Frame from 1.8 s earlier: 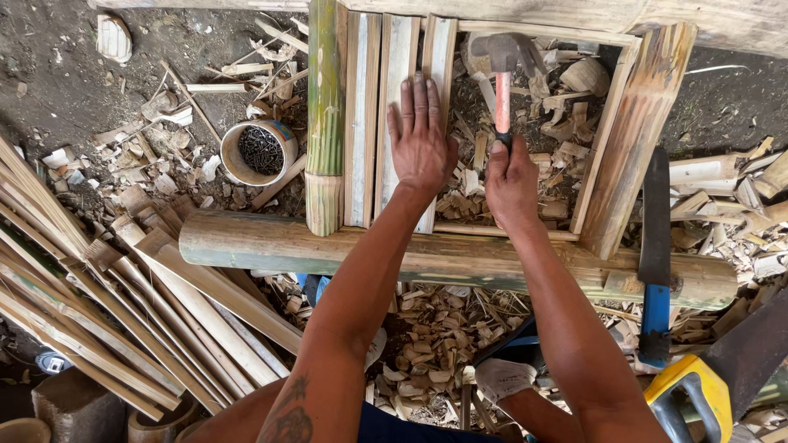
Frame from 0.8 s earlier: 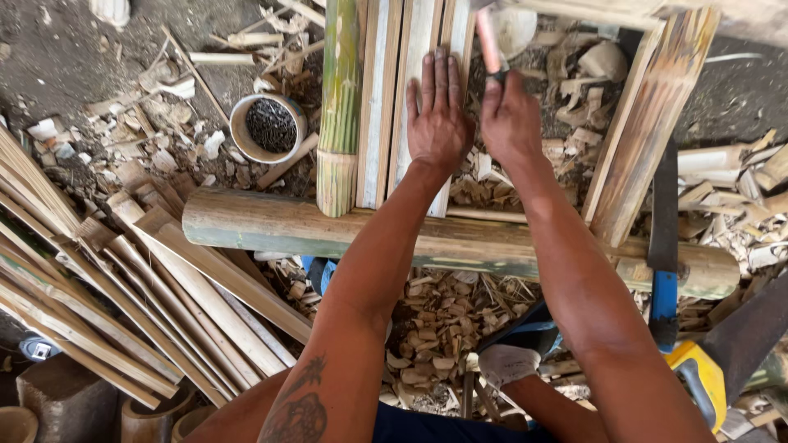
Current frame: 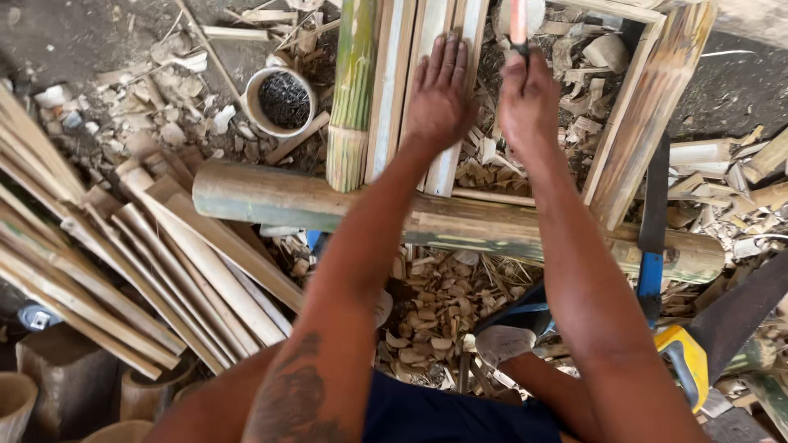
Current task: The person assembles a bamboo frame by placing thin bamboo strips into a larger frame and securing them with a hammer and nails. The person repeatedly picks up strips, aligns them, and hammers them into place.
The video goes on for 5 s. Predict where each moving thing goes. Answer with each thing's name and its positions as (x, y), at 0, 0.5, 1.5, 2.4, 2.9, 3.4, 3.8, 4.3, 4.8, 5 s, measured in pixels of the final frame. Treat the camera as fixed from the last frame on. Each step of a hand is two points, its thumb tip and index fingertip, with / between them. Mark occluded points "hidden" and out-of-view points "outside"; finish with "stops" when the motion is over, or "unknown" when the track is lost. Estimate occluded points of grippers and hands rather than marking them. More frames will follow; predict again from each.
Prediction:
claw hammer: (518, 27) (414, 140) (410, 154) stops
gray-streaked bamboo strip: hidden hidden (203, 378) (197, 341) (293, 215) (496, 166) (496, 164) (493, 170) stops
left hand: (483, 93)/(463, 41) (239, 176)/(234, 154) (216, 374)/(183, 358) (188, 360)/(177, 341) (340, 255)/(362, 216) (467, 181)/(508, 195) (468, 167)/(512, 187) (454, 209)/(506, 204) (459, 215)/(505, 204) (462, 216)/(506, 204)
right hand: (518, 52)/(512, 59) (387, 203)/(406, 178) (274, 382)/(264, 366) (289, 360)/(283, 343) (437, 259)/(440, 238) (468, 257)/(471, 265) (468, 255)/(460, 262) (464, 253)/(457, 272) (466, 255)/(466, 282) (467, 256)/(464, 279)

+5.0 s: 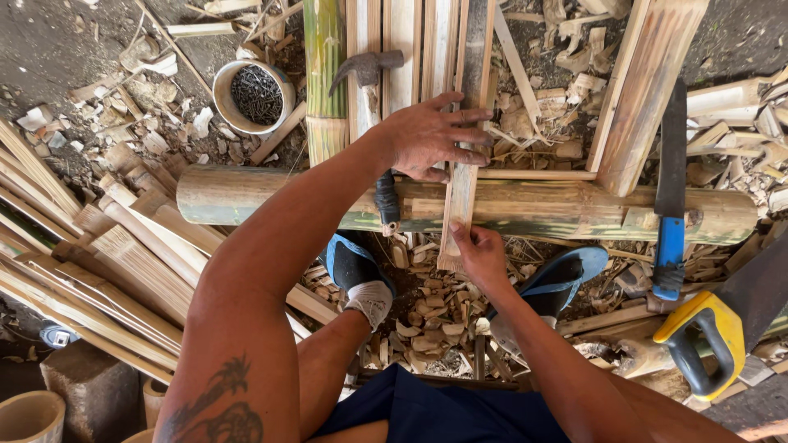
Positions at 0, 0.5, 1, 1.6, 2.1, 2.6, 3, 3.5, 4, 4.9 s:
blue-handled machete: (671, 193) (671, 193) (689, 202) (643, 220) (641, 224) (661, 198) (672, 198) (712, 198) (702, 220) (685, 193)
gray-streaked bamboo strip: (468, 129) (499, 140) (558, 243) (611, 287) (625, 290) (649, 289) (658, 286) (733, 266) (727, 256) (528, 224)
left hand: (442, 184)/(486, 164) (461, 194)/(502, 165) (595, 221)/(554, 191) (646, 271)/(615, 229) (541, 283)/(552, 251) (565, 313)/(559, 282) (567, 319)/(558, 281) (592, 318)/(595, 284) (596, 304)/(599, 294) (496, 216)/(543, 184)
right hand: (454, 225)/(456, 250) (481, 241)/(479, 251) (687, 253)/(681, 254) (648, 312)/(678, 294) (649, 300)/(667, 297) (659, 282)/(683, 276) (674, 285)/(692, 282) (724, 277)/(750, 282) (694, 286)/(721, 283) (591, 243)/(607, 213)

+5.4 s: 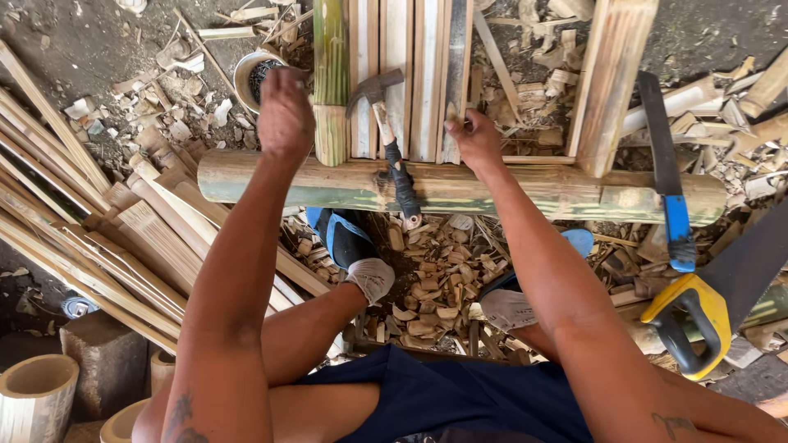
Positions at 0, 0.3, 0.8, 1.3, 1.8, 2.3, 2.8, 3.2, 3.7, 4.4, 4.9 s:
claw hammer: (390, 141) (390, 141) (390, 141) (390, 141) (404, 146) (508, 193) (510, 209) (504, 208) (485, 199) (476, 203) (470, 186)
gray-streaked bamboo strip: (457, 71) (455, 72) (461, 76) (447, 66) (447, 66) (447, 66) (462, 82) (462, 84) (462, 82) (457, 87) (441, 72)
left hand: (296, 89)/(298, 74) (276, 99)/(273, 97) (278, 94)/(270, 97) (269, 80)/(271, 92) (276, 92)/(270, 88) (311, 88)/(317, 92) (455, 148)/(457, 144) (455, 158)/(456, 155) (450, 162)/(460, 154) (437, 154)/(464, 121) (423, 153)/(446, 123)
right hand: (446, 120)/(457, 125) (447, 126)/(456, 128) (453, 126)/(460, 131) (419, 148)/(429, 133) (403, 174)/(409, 157) (501, 222)/(509, 212) (506, 233)/(515, 218) (504, 235)/(510, 216) (491, 231)/(497, 220) (483, 233)/(493, 219) (467, 213)/(476, 212)

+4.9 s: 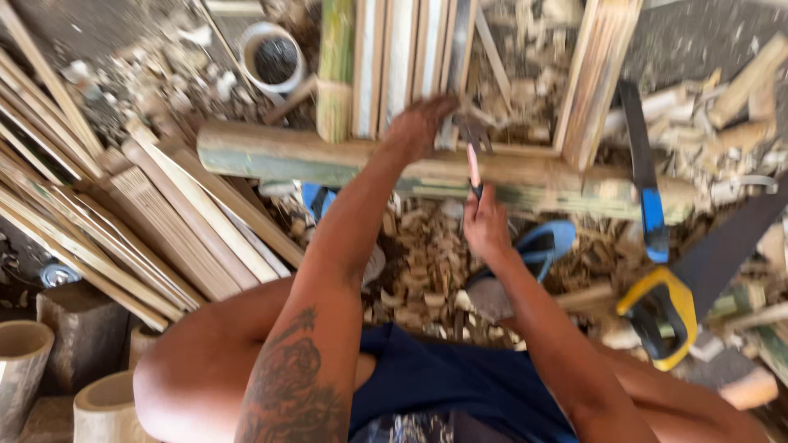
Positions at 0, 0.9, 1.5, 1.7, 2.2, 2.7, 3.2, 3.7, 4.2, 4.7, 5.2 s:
claw hammer: (474, 169) (414, 100) (509, 67) (541, 25) outside outside outside outside outside (456, 58) (432, 84)
gray-streaked bamboo strip: (459, 55) (477, 47) (477, 47) (485, 59) (481, 61) (480, 42) (486, 29) (488, 28) (490, 26) (491, 40) (491, 40)
left hand: (434, 130)/(460, 103) (299, 56)/(297, 54) outside outside outside (495, 52)/(477, 1) (494, 52)/(481, 5) (492, 55)/(485, 5) (492, 51)/(486, 2) (391, 63)/(388, 55) (231, 202)/(232, 200)
right hand: (469, 193)/(478, 194) (407, 123)/(408, 131) (503, 90)/(500, 93) (537, 53)/(539, 57) (527, 23)/(529, 25) (554, 25)/(551, 22) (531, 0)/outside (530, 6)/outside outside/(530, 0) (456, 97)/(469, 78) (346, 195)/(338, 184)

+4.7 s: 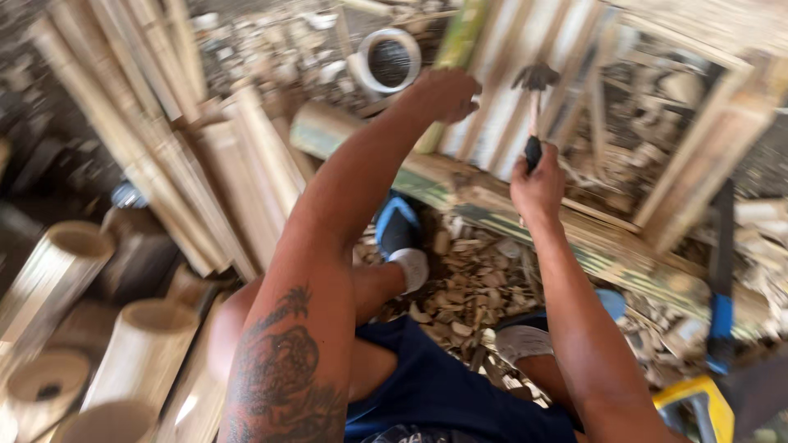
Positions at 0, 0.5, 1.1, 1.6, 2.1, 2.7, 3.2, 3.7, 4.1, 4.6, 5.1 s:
claw hammer: (534, 123) (494, 148) stops
blue-handled machete: (721, 277) (721, 277) (721, 277) (721, 277) (721, 277) (721, 277) (721, 277) (721, 277) (721, 277) (720, 299) (638, 271)
pale bamboo strip: (244, 203) (244, 203) (265, 243) (251, 213) (447, 102) (567, 167) (565, 166) (566, 171) (576, 174) (594, 226) (558, 261)
left hand: (474, 110)/(473, 101) (281, 188)/(282, 185) (281, 267)/(259, 254) (255, 234)/(227, 228) (436, 150)/(479, 127) (556, 156)/(588, 175) (531, 197)/(582, 198) (532, 202)/(579, 200) (545, 208)/(592, 204) (647, 272)/(627, 236) (636, 297)/(616, 258)
right hand: (523, 159)/(541, 146) (397, 219)/(393, 206) (336, 275)/(332, 262) (385, 238)/(383, 224) (515, 212)/(526, 192) (534, 244)/(528, 259) (532, 240)/(523, 249) (531, 243)/(526, 265) (544, 253)/(532, 261) (703, 342)/(718, 357) (624, 333)/(655, 326)

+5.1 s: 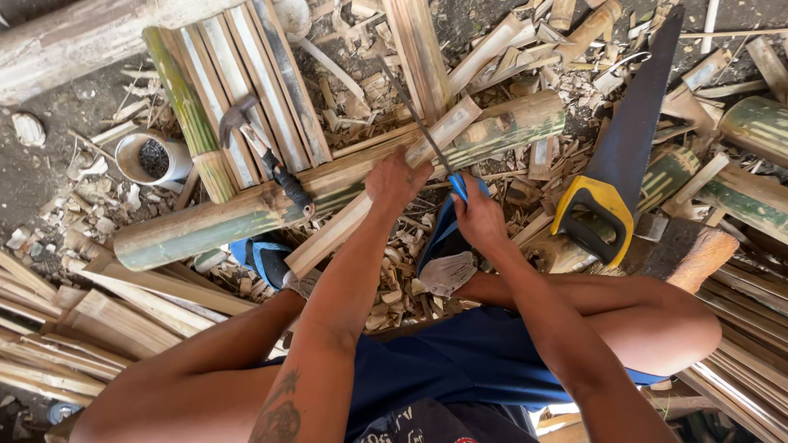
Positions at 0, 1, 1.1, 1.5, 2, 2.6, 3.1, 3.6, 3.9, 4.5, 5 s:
blue-handled machete: (431, 141) (435, 112) (434, 113) (429, 147) (426, 124) (527, 101) (481, 92) (463, 115) stops
pale bamboo strip: (384, 187) (413, 150) (417, 153) (412, 191) (415, 173) (537, 91) (415, 128) (312, 84) (307, 87) stops
left hand: (430, 165)/(402, 150) (397, 223)/(393, 209) (408, 224)/(404, 208) (410, 228)/(401, 206) (412, 235)/(411, 221) (437, 203)/(437, 180) (412, 172)/(403, 163) (307, 139)/(298, 99) (320, 138)/(308, 99) stops
right hand: (454, 195)/(464, 170) (440, 173)/(451, 159) (439, 172)/(452, 158) (439, 182)/(450, 164) (446, 180)/(459, 165) (519, 146)/(538, 140) (492, 141)/(505, 119) (337, 137)/(343, 137) (328, 132)/(334, 130) (328, 131)/(329, 124) (327, 130)/(328, 125)

